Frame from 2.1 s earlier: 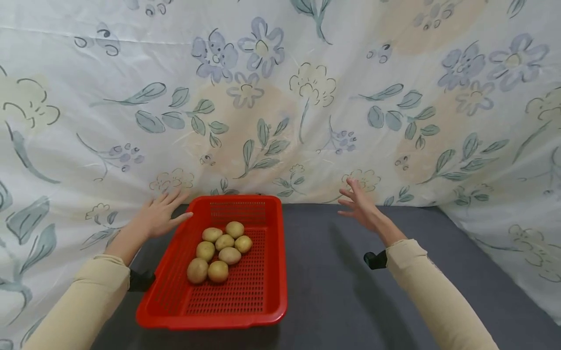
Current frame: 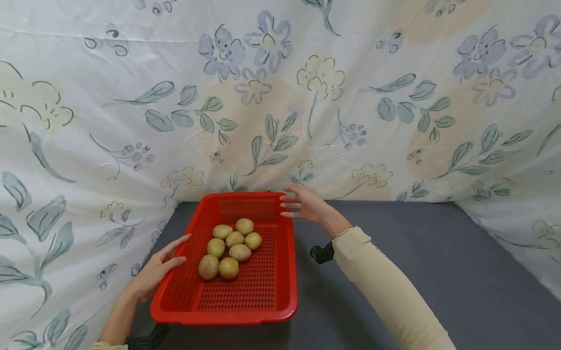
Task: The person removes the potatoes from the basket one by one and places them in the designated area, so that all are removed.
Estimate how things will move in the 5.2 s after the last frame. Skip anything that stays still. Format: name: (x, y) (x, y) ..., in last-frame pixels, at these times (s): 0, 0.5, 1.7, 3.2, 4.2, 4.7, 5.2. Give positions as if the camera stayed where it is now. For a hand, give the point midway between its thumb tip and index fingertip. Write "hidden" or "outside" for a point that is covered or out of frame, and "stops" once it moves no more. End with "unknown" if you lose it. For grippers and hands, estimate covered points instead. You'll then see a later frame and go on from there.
small round potato: (253, 241) (253, 241) (253, 241) (253, 241) (250, 236) (249, 221) (245, 214)
right hand: (286, 187) (262, 188) (259, 200) (258, 226) (257, 226) (258, 213) (250, 207)

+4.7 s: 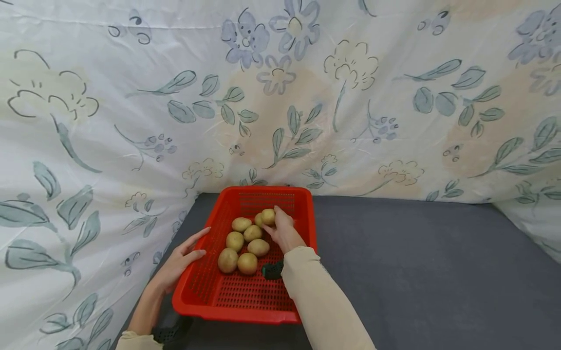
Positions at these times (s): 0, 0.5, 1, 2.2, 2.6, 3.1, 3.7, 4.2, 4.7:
small round potato: (268, 217) (265, 210) (279, 196) (342, 192) (365, 203) (352, 219) (342, 229) stops
right hand: (278, 209) (269, 202) (280, 188) (346, 183) (368, 195) (353, 211) (343, 221) (344, 223) (356, 217)

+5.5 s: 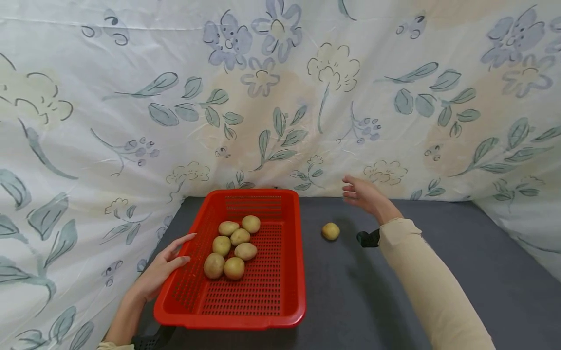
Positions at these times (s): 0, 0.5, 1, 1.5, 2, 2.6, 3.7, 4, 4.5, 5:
oval yellow potato: (251, 224) (251, 224) (251, 224) (251, 224) (251, 224) (251, 224) (249, 223) (249, 222) (249, 222) (246, 212)
right hand: (347, 177) (324, 162) (292, 166) (272, 174) (267, 187) (263, 204) (250, 220) (249, 220) (250, 219) (246, 209)

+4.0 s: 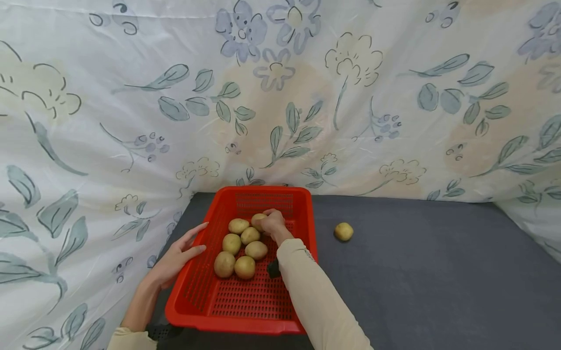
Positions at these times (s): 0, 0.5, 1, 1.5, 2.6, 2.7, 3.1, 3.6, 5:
oval yellow potato: (259, 222) (260, 221) (257, 211) (250, 208) (286, 188) (292, 187) (312, 183) (343, 191) (366, 233)
right hand: (260, 219) (260, 218) (257, 208) (250, 203) (287, 182) (293, 181) (315, 177) (345, 184) (366, 228)

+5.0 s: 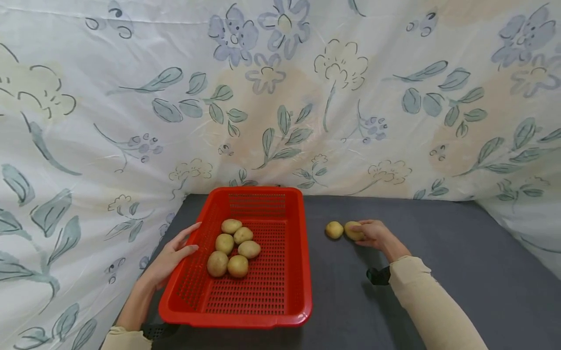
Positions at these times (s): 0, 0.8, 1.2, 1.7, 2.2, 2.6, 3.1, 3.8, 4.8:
right hand: (356, 226) (365, 225) (378, 226) (384, 214) (375, 194) (366, 184) (347, 173) (317, 167) (291, 173)

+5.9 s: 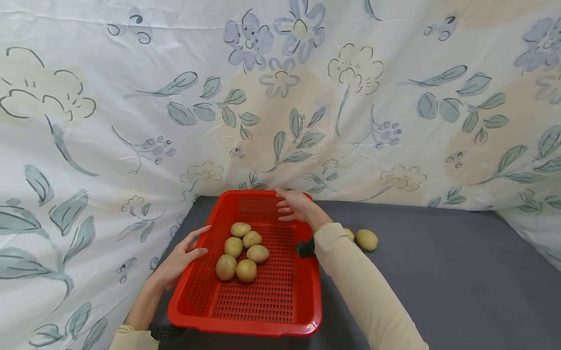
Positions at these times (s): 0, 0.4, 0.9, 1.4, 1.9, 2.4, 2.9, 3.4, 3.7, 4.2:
right hand: (277, 193) (271, 199) (266, 202) (263, 204) (259, 214) (251, 224) (251, 232) (249, 241) stops

